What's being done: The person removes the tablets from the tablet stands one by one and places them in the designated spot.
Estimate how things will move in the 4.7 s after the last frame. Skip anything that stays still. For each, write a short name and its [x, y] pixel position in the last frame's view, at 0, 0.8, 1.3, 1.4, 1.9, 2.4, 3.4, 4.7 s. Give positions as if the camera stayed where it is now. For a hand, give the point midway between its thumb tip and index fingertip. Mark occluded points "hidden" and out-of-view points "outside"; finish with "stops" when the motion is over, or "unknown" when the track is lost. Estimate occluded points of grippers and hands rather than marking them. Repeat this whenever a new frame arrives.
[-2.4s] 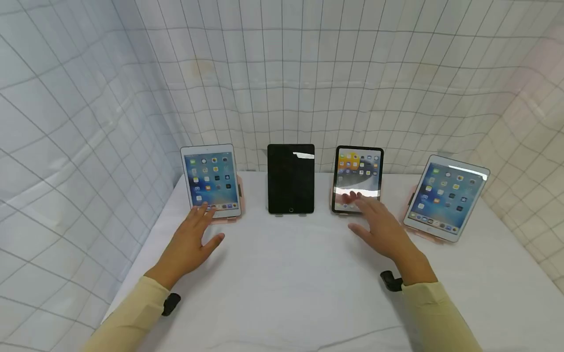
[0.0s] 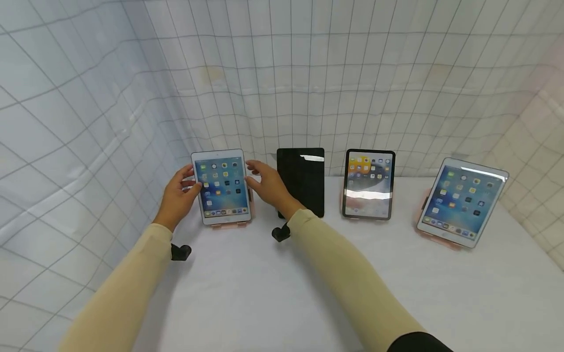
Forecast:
white tablet with blue screen: [222, 187] [222, 187] [221, 185] [220, 183] [220, 182] [220, 188] [221, 213] [230, 254]
left hand: [188, 173] [189, 172] [186, 170] [185, 168] [185, 165] [186, 170] [186, 191] [197, 231]
right hand: [237, 170] [232, 169] [231, 167] [230, 166] [233, 163] [234, 169] [235, 189] [244, 227]

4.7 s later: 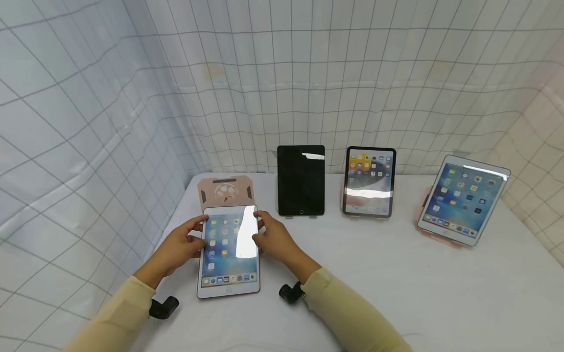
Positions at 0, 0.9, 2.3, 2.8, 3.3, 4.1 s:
white tablet with blue screen: [230, 250] [233, 264] stops
left hand: [198, 228] [207, 243] [209, 225] [239, 209] [268, 192] [273, 167]
right hand: [245, 225] [247, 237] [259, 231] [297, 210] [315, 187] [313, 164]

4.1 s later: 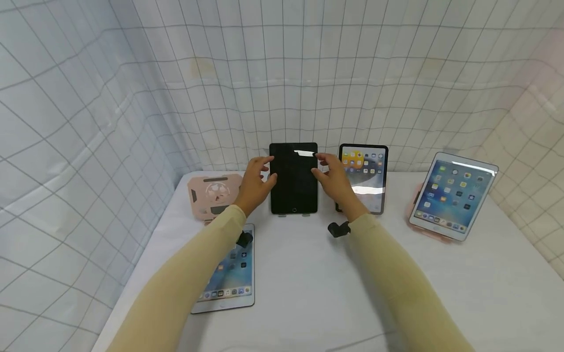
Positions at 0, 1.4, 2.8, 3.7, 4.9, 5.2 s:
black tablet with dark screen: [293, 178] [294, 179] [294, 182] [297, 205] [307, 243] [312, 254]
left hand: [266, 165] [264, 161] [262, 163] [264, 183] [274, 220] [278, 230]
right hand: [306, 163] [304, 160] [306, 163] [308, 182] [317, 218] [319, 227]

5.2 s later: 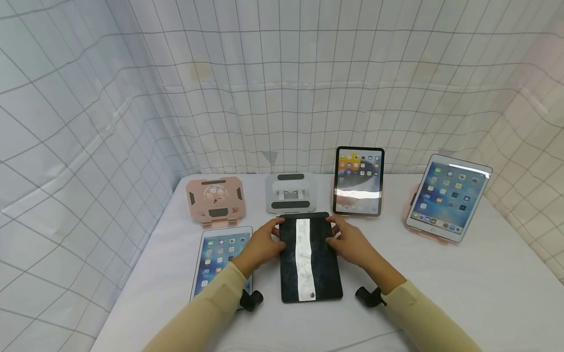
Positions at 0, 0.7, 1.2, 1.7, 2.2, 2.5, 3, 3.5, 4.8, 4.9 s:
left hand: [276, 232] [278, 238] [277, 239] [276, 239] [278, 241] [282, 232] [308, 209] [329, 179] [328, 167] [329, 166]
right hand: [316, 228] [318, 236] [318, 239] [317, 239] [316, 241] [318, 238] [352, 206] [372, 176] [373, 166] [373, 165]

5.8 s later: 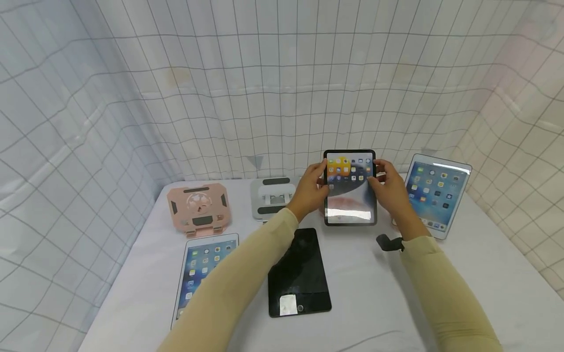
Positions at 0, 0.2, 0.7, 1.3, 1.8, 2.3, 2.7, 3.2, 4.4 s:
black-framed tablet with colorful screen: [350, 188] [351, 192] [355, 206] [361, 231] [365, 250] [369, 264] [369, 268] [370, 269] [372, 272]
left hand: [317, 172] [317, 175] [319, 188] [324, 212] [327, 230] [331, 242] [331, 248] [331, 254] [359, 227]
right hand: [363, 168] [362, 172] [366, 185] [370, 209] [370, 226] [373, 240] [373, 245] [372, 247] [418, 211]

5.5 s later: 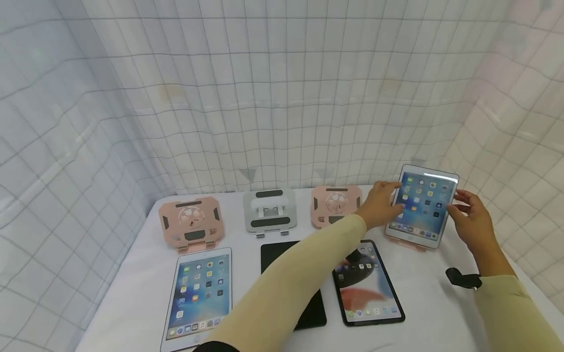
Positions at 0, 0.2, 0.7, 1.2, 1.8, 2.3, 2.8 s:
white tablet with blue screen: [422, 205] [422, 205] [423, 206] [423, 205] [432, 213] [434, 223] [437, 245]
left hand: [394, 194] [400, 192] [399, 193] [397, 191] [399, 193] [399, 203] [399, 224]
right hand: [443, 196] [443, 195] [437, 195] [440, 194] [446, 196] [448, 205] [446, 225]

